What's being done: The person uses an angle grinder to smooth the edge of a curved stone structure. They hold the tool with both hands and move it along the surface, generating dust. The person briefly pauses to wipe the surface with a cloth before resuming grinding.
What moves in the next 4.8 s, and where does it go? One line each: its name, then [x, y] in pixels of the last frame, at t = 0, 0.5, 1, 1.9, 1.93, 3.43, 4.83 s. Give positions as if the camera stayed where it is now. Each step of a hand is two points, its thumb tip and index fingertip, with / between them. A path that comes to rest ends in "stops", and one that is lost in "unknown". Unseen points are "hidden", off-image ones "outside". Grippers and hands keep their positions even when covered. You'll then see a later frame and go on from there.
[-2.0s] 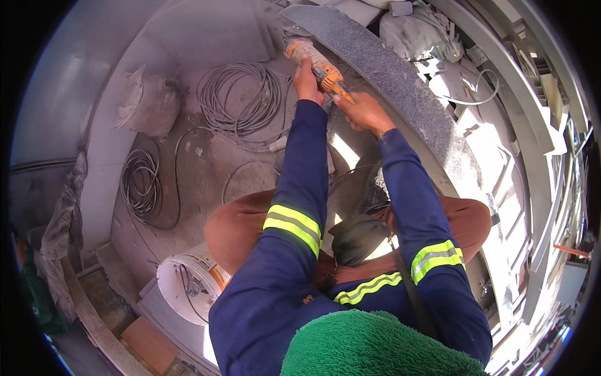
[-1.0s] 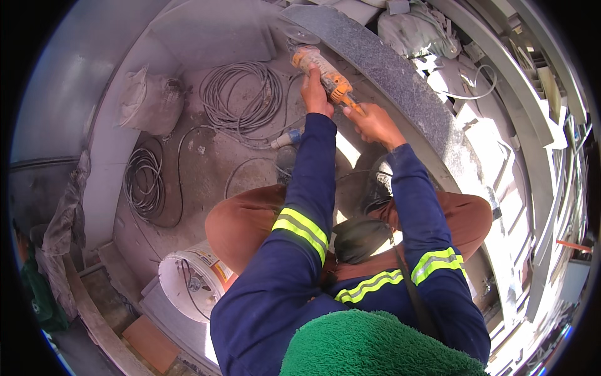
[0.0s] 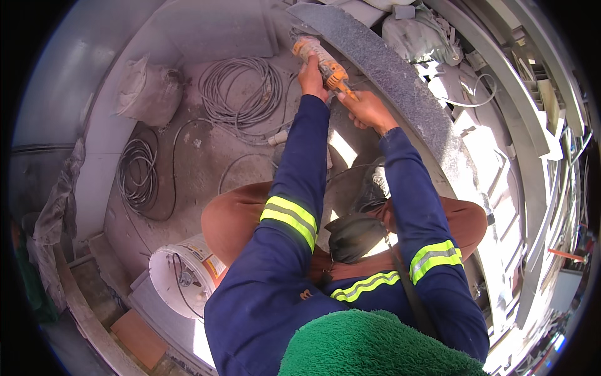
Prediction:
orange angle grinder: [322, 61] [327, 68] [330, 73] [328, 69] stops
left hand: [310, 52]/[318, 52] [315, 59]/[322, 58] [317, 62]/[323, 61] [316, 60]/[324, 60] stops
right hand: [340, 95]/[350, 110] [346, 103]/[357, 118] [349, 107]/[360, 122] [346, 104]/[355, 118] [347, 105]/[356, 119] [346, 102]/[357, 117] [344, 100]/[353, 115]

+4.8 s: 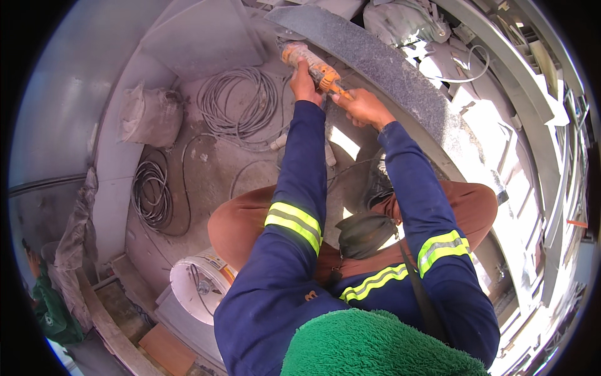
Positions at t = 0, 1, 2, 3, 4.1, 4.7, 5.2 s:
orange angle grinder: [314, 66] [322, 75] [321, 74] [317, 67] [326, 80] [319, 69] [323, 76]
left hand: [300, 57]/[307, 57] [307, 67]/[314, 67] [306, 65]/[314, 66] [305, 60]/[313, 62] [313, 71]/[321, 71] [307, 61]/[314, 63] [312, 67]/[318, 68]
right hand: [333, 96]/[346, 109] [343, 109]/[353, 120] [341, 107]/[353, 119] [338, 101]/[351, 113] [349, 115]/[362, 127] [340, 101]/[352, 114] [345, 109]/[359, 122]

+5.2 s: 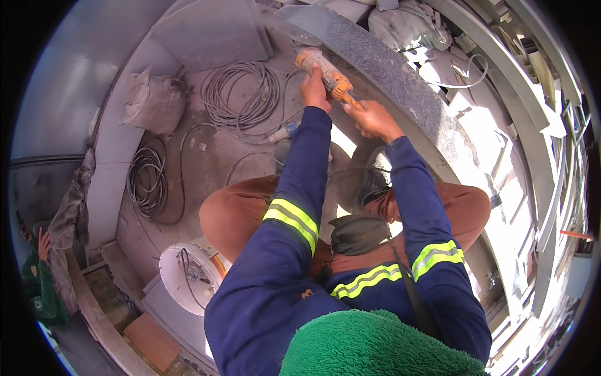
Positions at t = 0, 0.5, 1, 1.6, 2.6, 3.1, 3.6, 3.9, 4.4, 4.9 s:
orange angle grinder: [326, 73] [332, 80] [325, 71] [327, 73] [329, 75] [326, 69] [333, 79] [337, 82] [328, 72] [329, 73]
right hand: [345, 105]/[357, 119] [351, 113]/[363, 127] [345, 103]/[355, 116] [346, 104]/[357, 118] [348, 108]/[358, 120] [344, 101]/[355, 115] [352, 113]/[364, 128] [355, 117]/[365, 130] [346, 104]/[357, 118] [347, 105]/[358, 119]

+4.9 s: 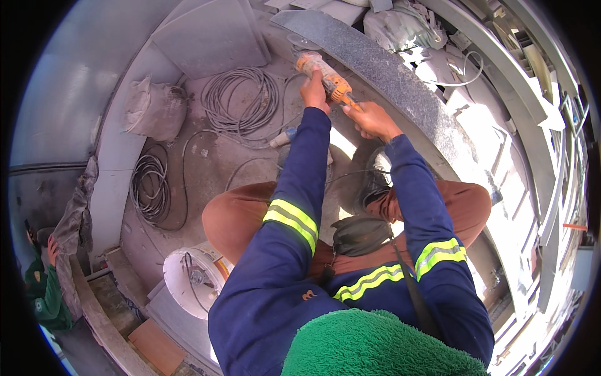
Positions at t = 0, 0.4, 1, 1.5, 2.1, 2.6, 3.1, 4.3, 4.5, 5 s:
orange angle grinder: [326, 76] [332, 84] [329, 79] [327, 76] [335, 87] [330, 80] [331, 80] [331, 79] [330, 78] [338, 88]
left hand: [315, 67]/[322, 71] [320, 74]/[326, 76] [318, 70]/[324, 72] [317, 67]/[323, 70] [325, 77]/[330, 79] [319, 71]/[325, 73] [320, 70]/[326, 72] [321, 70]/[326, 73] [320, 69]/[326, 72] [325, 77]/[330, 79]
right hand: [344, 107]/[356, 121] [352, 117]/[363, 131] [349, 111]/[359, 125] [346, 105]/[356, 119] [356, 120]/[367, 133] [349, 112]/[360, 125] [349, 111]/[360, 125] [349, 111]/[360, 124] [349, 109]/[359, 123] [357, 122]/[366, 135]

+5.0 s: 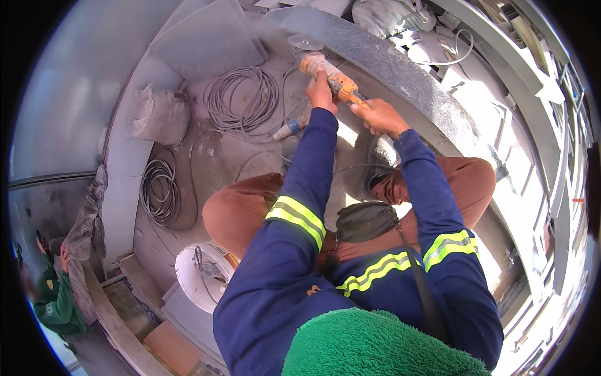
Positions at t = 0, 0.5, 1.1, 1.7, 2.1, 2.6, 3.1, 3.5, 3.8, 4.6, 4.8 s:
right hand: [353, 105]/[363, 118] [355, 107]/[361, 116] [344, 96]/[354, 107] [347, 103]/[354, 113] [354, 108]/[363, 119] [354, 107]/[365, 120] [347, 96]/[357, 110] [353, 106]/[361, 116] [355, 110]/[363, 119] [347, 99]/[355, 109] [351, 101]/[360, 115]

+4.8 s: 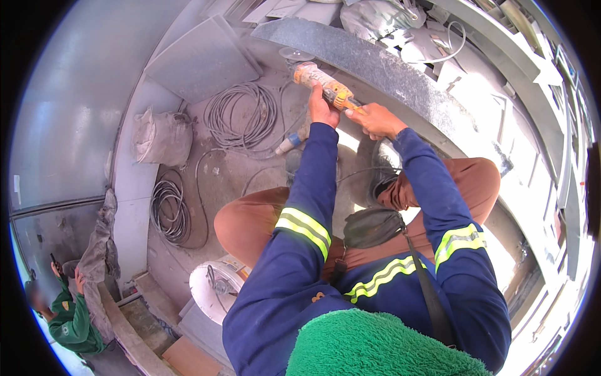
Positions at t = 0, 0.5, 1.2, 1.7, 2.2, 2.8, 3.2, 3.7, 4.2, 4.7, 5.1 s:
orange angle grinder: [326, 84] [334, 91] [329, 86] [328, 86] [338, 93] [333, 88] [327, 84] [336, 92] [340, 93] [330, 84] [336, 91]
left hand: [313, 82]/[326, 79] [320, 89]/[333, 86] [317, 84]/[329, 81] [316, 83]/[329, 80] [321, 91]/[335, 87] [319, 85]/[331, 82] [315, 80]/[328, 78] [321, 88]/[335, 85] [326, 91]/[338, 88] [319, 80]/[331, 80] [322, 88]/[335, 86]
right hand: [347, 111]/[358, 124] [356, 120]/[364, 128] [350, 113]/[359, 123] [350, 112]/[361, 124] [359, 122]/[372, 135] [353, 116]/[370, 130] [348, 110]/[363, 124] [358, 119]/[370, 133] [361, 123]/[375, 137] [350, 111]/[365, 125] [359, 119]/[371, 132]

